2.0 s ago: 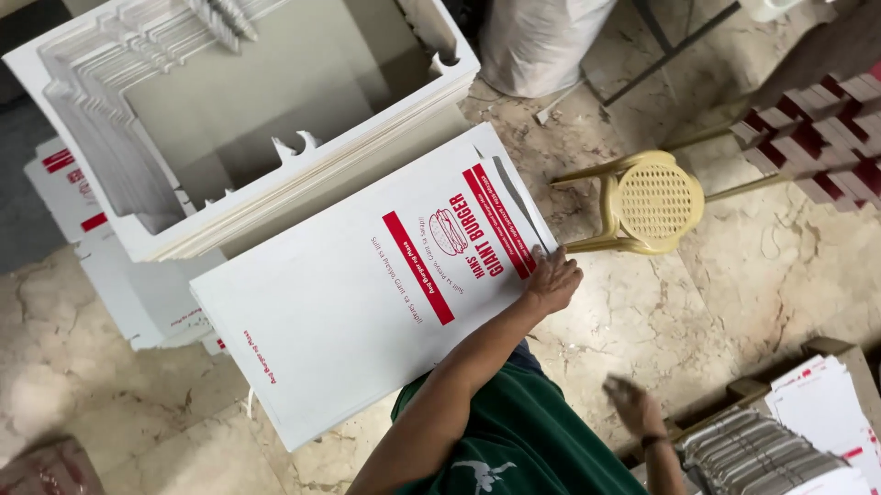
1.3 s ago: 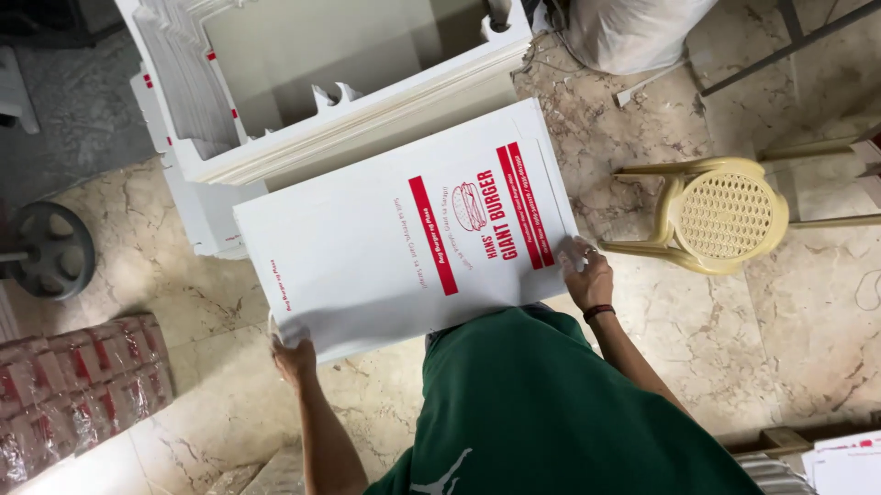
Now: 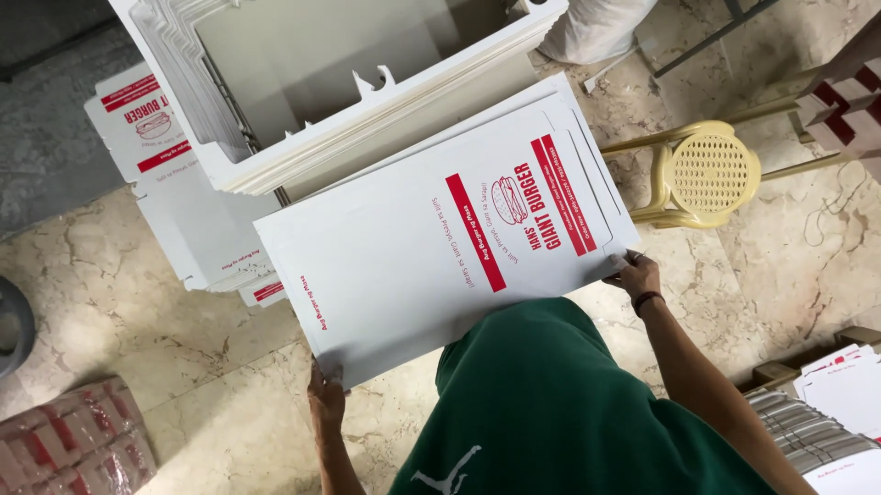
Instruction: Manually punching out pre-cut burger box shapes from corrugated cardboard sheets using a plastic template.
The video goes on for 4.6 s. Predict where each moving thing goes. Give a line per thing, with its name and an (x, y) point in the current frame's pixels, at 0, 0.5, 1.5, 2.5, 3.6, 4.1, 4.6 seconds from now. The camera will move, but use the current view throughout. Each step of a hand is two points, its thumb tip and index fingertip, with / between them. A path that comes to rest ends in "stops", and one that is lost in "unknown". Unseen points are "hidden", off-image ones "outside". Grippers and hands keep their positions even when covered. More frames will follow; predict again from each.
bunch of white burger-print cardboard sheets: (446, 239) (463, 244) (456, 247) (477, 235) (458, 236) stops
left hand: (335, 368)/(322, 352) (340, 390)/(331, 378) (357, 401)/(339, 389) (360, 377)/(357, 369) (350, 355)/(339, 355) (344, 369)/(319, 363) (337, 369)/(321, 363)
right hand: (613, 255)/(623, 252) (629, 258)/(634, 256) (611, 238)/(617, 236) (640, 261)/(629, 244) (607, 231)/(625, 238) (608, 230)/(621, 222) (604, 225)/(615, 215)

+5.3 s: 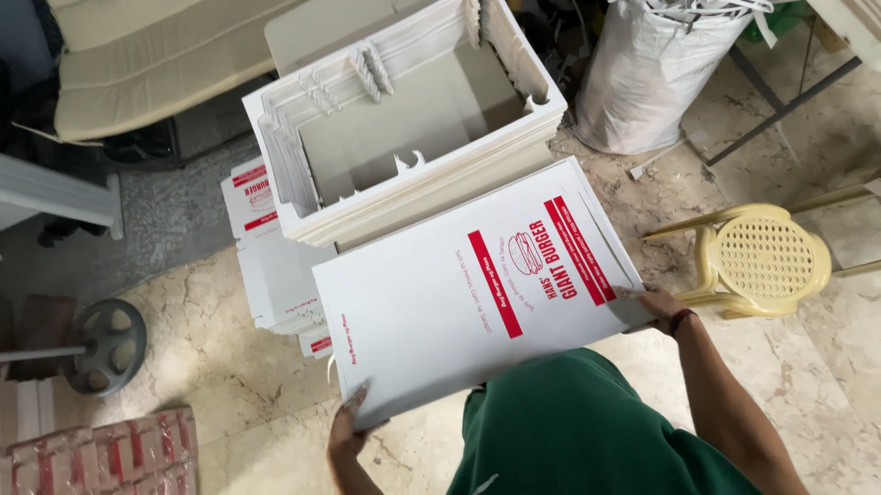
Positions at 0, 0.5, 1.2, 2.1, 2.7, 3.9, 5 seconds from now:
left hand: (364, 387)/(366, 383) (371, 408)/(374, 398) (370, 388)/(375, 395) (369, 395)/(375, 393) (370, 389)/(377, 396) stops
right hand: (618, 290)/(622, 290) (636, 306)/(641, 305) (628, 292)/(636, 296) (632, 299)/(635, 298) (624, 293)/(628, 296) (624, 296)/(638, 307) (623, 295)/(634, 306)

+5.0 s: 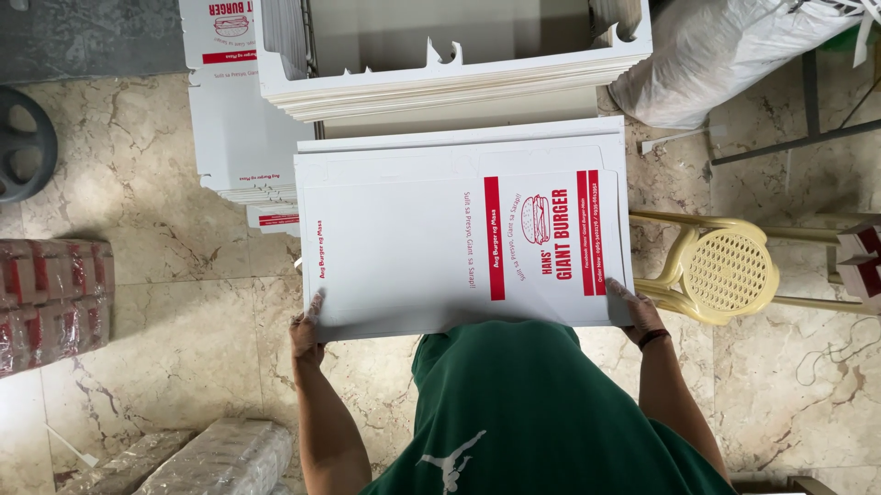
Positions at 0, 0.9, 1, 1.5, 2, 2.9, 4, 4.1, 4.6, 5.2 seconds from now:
left hand: (319, 295)/(325, 302) (319, 292)/(324, 300) (319, 292)/(325, 301) (320, 290)/(325, 301) (316, 296)/(321, 298) (320, 297)/(324, 300) (320, 296)/(324, 302) (319, 295)/(323, 302) (319, 297)/(323, 301) (327, 313)/(331, 307)

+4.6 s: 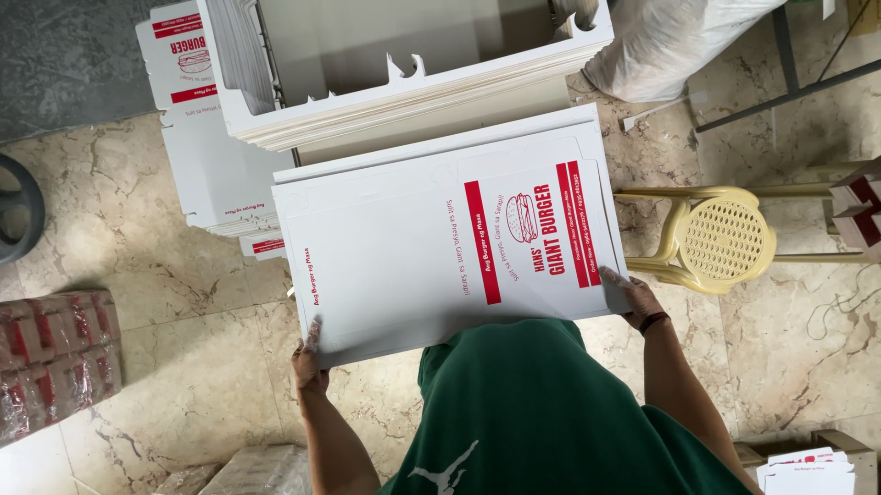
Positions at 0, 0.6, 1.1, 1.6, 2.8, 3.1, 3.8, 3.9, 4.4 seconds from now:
bunch of white burger-print cardboard sheets: (450, 243) (453, 246) (447, 253) (424, 285) (477, 291) (454, 268) (459, 257) (463, 254) (457, 249)
left hand: (315, 323)/(319, 325) (323, 339)/(328, 330) (302, 348)/(304, 334) (299, 367)/(303, 358) (132, 364)/(188, 328) (130, 303)/(202, 339) (257, 365)/(254, 344) (299, 357)/(288, 333) (320, 345)/(303, 336)
right hand: (599, 270)/(605, 284) (607, 278)/(608, 278) (617, 292)/(608, 288) (579, 319)/(588, 318) (811, 186)/(762, 207) (769, 163)/(729, 197) (709, 276)/(712, 255) (654, 293)/(665, 266) (612, 280)/(605, 278)

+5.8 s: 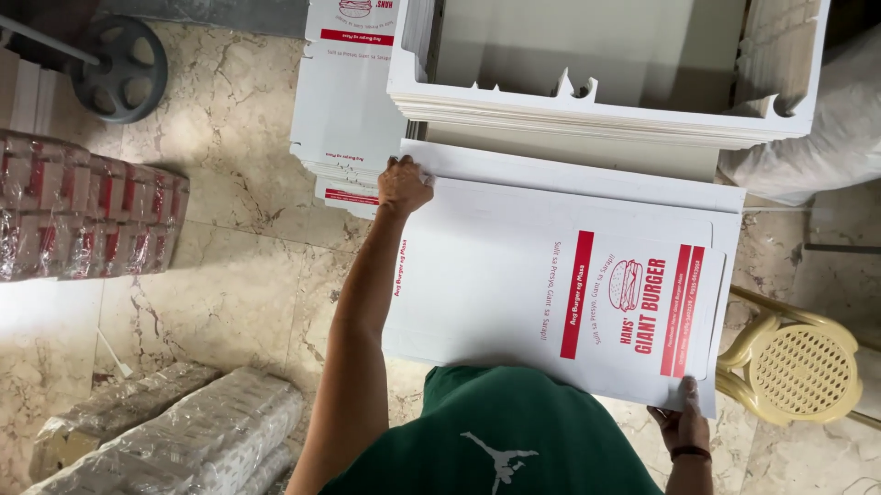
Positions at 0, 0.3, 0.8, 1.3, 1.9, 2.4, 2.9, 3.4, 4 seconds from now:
bunch of white burger-print cardboard sheets: (553, 289) (561, 287) (548, 285) (547, 287) (552, 289) (548, 288) (549, 280) (549, 271) (561, 273)
left hand: (433, 176)/(420, 175) (446, 183)/(430, 171) (612, 228)/(601, 190) (493, 194)/(495, 170) (457, 182)/(452, 176) (456, 168)/(449, 173) (560, 266)/(546, 222) (696, 354)/(678, 286) (678, 349)/(681, 281)
right hand: (689, 375)/(679, 379) (688, 372)/(673, 370) (692, 376)/(677, 369) (695, 384)/(677, 375) (696, 379)/(684, 372) (694, 379)/(682, 371) (697, 378)/(685, 370) (690, 381)/(679, 400) (688, 401)/(679, 434)

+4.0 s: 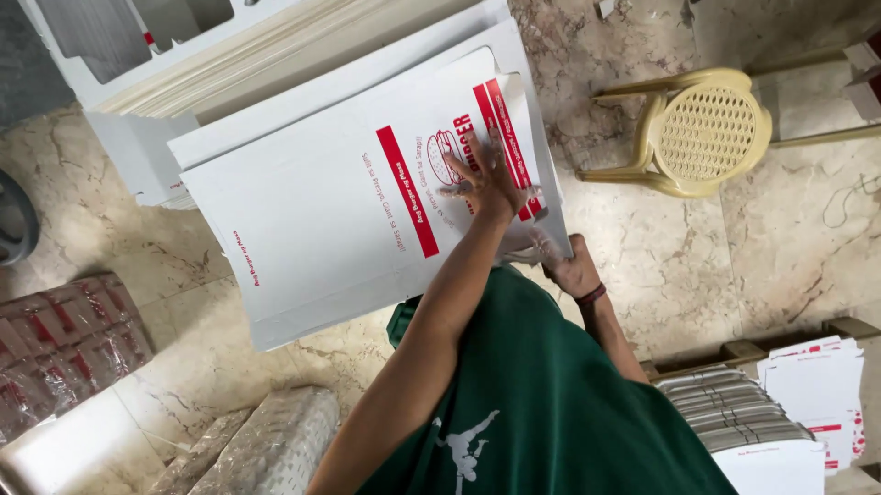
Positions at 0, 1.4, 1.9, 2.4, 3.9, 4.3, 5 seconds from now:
bunch of white burger-print cardboard sheets: (374, 193) (379, 196) (381, 193) (394, 194) stops
left hand: (530, 197)/(493, 133) (481, 241)/(489, 211) (497, 275)/(498, 265) (480, 264)/(482, 265) (492, 265)/(491, 254) stops
right hand: (540, 244)/(546, 278) (503, 253)/(495, 264) (505, 267)/(506, 276) (509, 260)/(514, 268) (505, 267)/(509, 257) (510, 265)/(511, 259) (511, 259)/(514, 262)

